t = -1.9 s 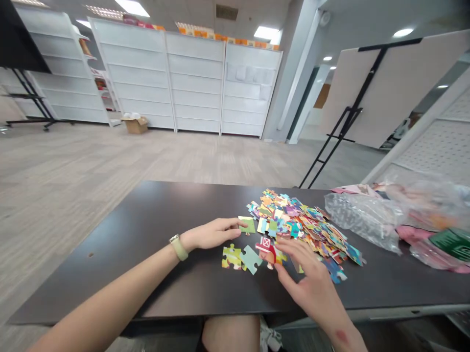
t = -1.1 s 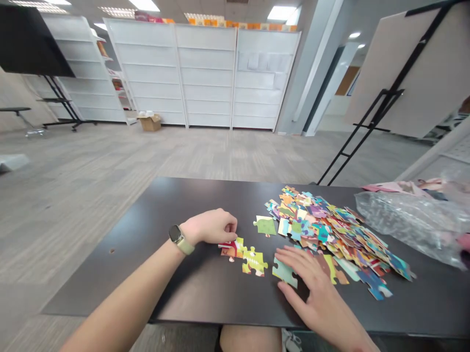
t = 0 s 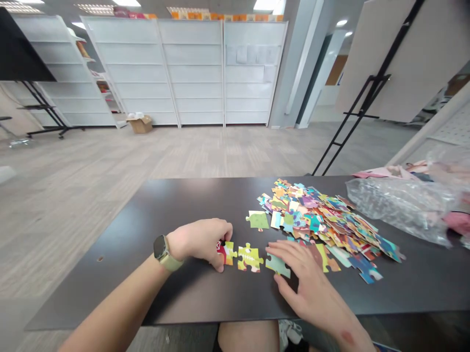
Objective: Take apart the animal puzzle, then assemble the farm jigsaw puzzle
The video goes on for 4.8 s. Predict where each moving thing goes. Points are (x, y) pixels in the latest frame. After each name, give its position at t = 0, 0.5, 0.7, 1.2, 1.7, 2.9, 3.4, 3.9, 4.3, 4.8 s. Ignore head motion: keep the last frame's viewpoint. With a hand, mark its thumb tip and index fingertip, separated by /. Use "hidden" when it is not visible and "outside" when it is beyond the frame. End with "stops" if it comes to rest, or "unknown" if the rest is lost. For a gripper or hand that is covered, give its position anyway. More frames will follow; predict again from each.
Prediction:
red barn window puzzle piece: (225, 253) (228, 254) (230, 256) (229, 259) (227, 260) (226, 255) (223, 257) (216, 259) (227, 245) (236, 245)
lime green fence puzzle piece: (250, 258) (250, 258) (250, 258) (250, 258) (250, 258) (250, 258) (246, 247) (239, 247) (245, 234) (249, 232)
brown puzzle piece with lime stripe: (323, 257) (323, 257) (323, 257) (323, 257) (323, 257) (305, 294) (256, 299) (250, 274) (250, 278) (253, 270)
left hand: (222, 273)/(226, 244) (235, 270)/(240, 245) (235, 265)/(240, 256) (233, 263)/(234, 266) (231, 259)/(231, 262) (239, 228)/(225, 230) (241, 254)/(242, 240) (237, 255)/(243, 236) (244, 231)/(243, 229) (246, 266)/(253, 256)
right hand: (280, 274)/(265, 251) (281, 274)/(265, 251) (280, 274)/(265, 250) (281, 275)/(265, 251) (305, 270)/(283, 251) (311, 330)/(303, 303) (267, 315)/(255, 300) (257, 289)/(255, 272) (263, 292)/(254, 268) (266, 282)/(260, 256)

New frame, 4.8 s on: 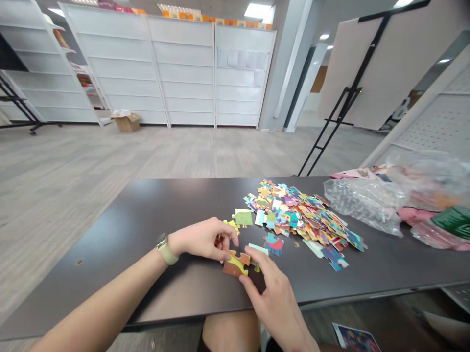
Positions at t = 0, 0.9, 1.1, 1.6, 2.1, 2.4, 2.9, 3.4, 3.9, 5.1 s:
red barn window puzzle piece: (220, 241) (221, 239) (221, 238) (219, 239) (217, 241) (216, 242) (212, 238) (208, 235) (205, 233) (205, 233)
lime green fence puzzle piece: (233, 228) (233, 229) (233, 230) (234, 229) (235, 229) (231, 231) (224, 226) stops
white and teal puzzle piece: hidden hidden hidden hidden hidden hidden hidden hidden (248, 202) (238, 213)
left hand: (229, 261)/(236, 251) (231, 253)/(233, 248) (229, 244)/(232, 244) (229, 236)/(232, 239) (231, 237)/(232, 240) (231, 232)/(239, 229) (223, 232)/(230, 221) (259, 215)/(265, 204) (253, 201)/(251, 197) (238, 221)/(223, 211)
right hand: (248, 273)/(242, 250) (271, 265)/(265, 244) (270, 268)/(261, 253) (282, 252)/(274, 240) (277, 255)/(270, 244) (285, 252)/(281, 248) (298, 255)/(282, 242) (292, 254)/(282, 247) (294, 256)/(284, 251) (281, 255)/(271, 247)

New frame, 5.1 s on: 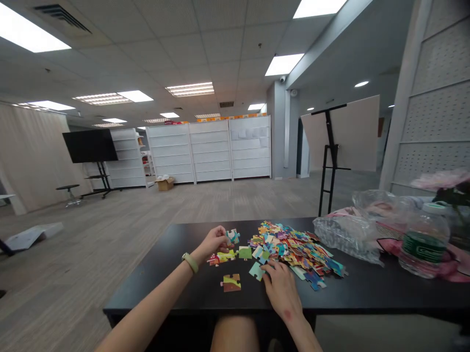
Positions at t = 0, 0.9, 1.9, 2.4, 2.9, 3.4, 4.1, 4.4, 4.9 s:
brown puzzle piece with lime stripe: (231, 283) (231, 283) (231, 283) (231, 283) (231, 283) (231, 283) (231, 283) (231, 283) (253, 281)
teal, lime and tan puzzle piece: hidden hidden (266, 224) (239, 226) (224, 245) (222, 255) (217, 276) (214, 276) (213, 275)
left hand: (232, 240)/(225, 235) (228, 243)/(229, 242) (219, 241)/(222, 239) (219, 246)/(219, 246) (220, 239)/(219, 241) (219, 246)/(219, 248) (213, 256)/(218, 249) (213, 255)/(219, 249) (219, 250)/(218, 252)
right hand: (268, 273)/(261, 269) (266, 226)/(260, 227) (264, 223)/(266, 220) (241, 223)/(244, 227) (224, 242)/(234, 245) (224, 251)/(224, 248) (226, 267)/(220, 267) (221, 274)/(219, 267) (254, 289)/(245, 284)

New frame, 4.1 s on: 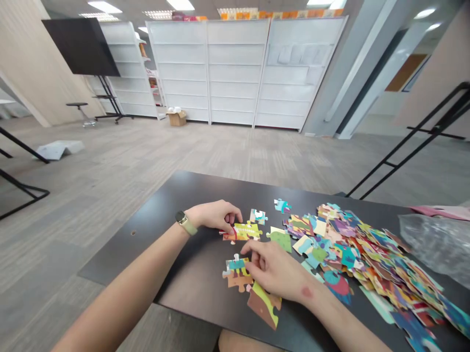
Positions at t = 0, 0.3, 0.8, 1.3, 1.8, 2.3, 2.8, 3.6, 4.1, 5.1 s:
brown puzzle piece with lime stripe: (264, 302) (264, 302) (311, 316) (317, 321) (317, 321) (317, 321) (317, 321) (306, 315) (300, 310) (312, 321)
pink pig puzzle piece: hidden hidden hidden (347, 275) (357, 284) (356, 276) (278, 299) (272, 302) (272, 307) (270, 303)
left hand: (233, 235)/(241, 226) (233, 235)/(241, 226) (243, 232)/(239, 228) (244, 232)/(239, 227) (244, 230)/(240, 228) (240, 231)/(240, 227) (265, 255)/(263, 248) (259, 284)/(286, 297) (266, 295)/(282, 306) (264, 296)/(282, 300)
right hand: (253, 264)/(244, 260) (245, 276)/(243, 263) (314, 343)/(294, 323) (342, 305)/(334, 274) (362, 301)/(369, 278) (375, 302)/(381, 307) (304, 302)/(295, 297) (320, 334)/(307, 320) (318, 329)/(303, 321) (318, 335)/(309, 319)

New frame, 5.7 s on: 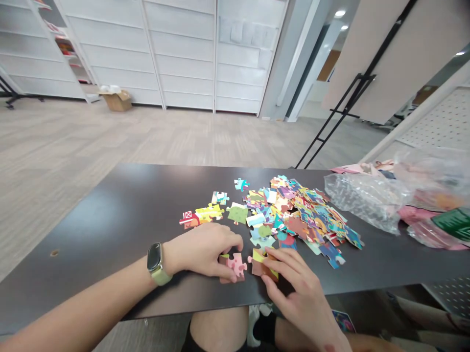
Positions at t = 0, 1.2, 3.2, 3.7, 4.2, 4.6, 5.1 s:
red, orange and purple puzzle piece: hidden hidden hidden hidden (326, 223) (310, 228) (274, 242)
left hand: (236, 284)/(236, 255) (222, 276)/(222, 263) unknown
right hand: (269, 273)/(260, 264) (301, 246)/(298, 225) (353, 220)/(346, 220) (320, 237)/(312, 224) (330, 234)/(329, 233) (321, 241)/(311, 238) (292, 248)/(276, 252)

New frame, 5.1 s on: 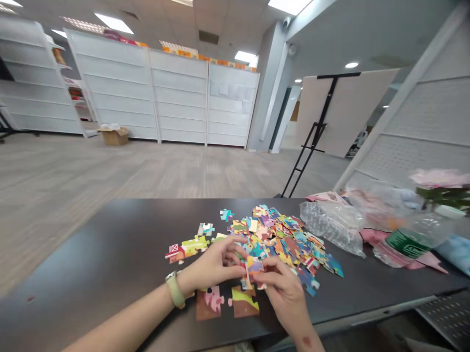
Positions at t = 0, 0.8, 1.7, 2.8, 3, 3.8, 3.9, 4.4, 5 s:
red, orange and purple puzzle piece: (252, 271) (173, 261) (144, 272) (147, 281) (148, 280) (143, 285) (143, 285) (143, 285) hidden
left hand: (246, 275)/(248, 248) (170, 260)/(172, 254) (142, 301)/(150, 273) (135, 320)/(151, 288) (138, 321)/(150, 285) (221, 295)/(214, 263) (225, 298)/(219, 265) (238, 292)/(240, 257) (168, 260)/(171, 242)
right hand: (265, 275)/(252, 280) (252, 273)/(249, 266) (251, 273)/(247, 267) (235, 311)/(231, 308) (239, 312)/(234, 314) (250, 284)/(242, 283) (258, 275)/(250, 272) (281, 232)/(276, 230) (181, 259)/(168, 270)

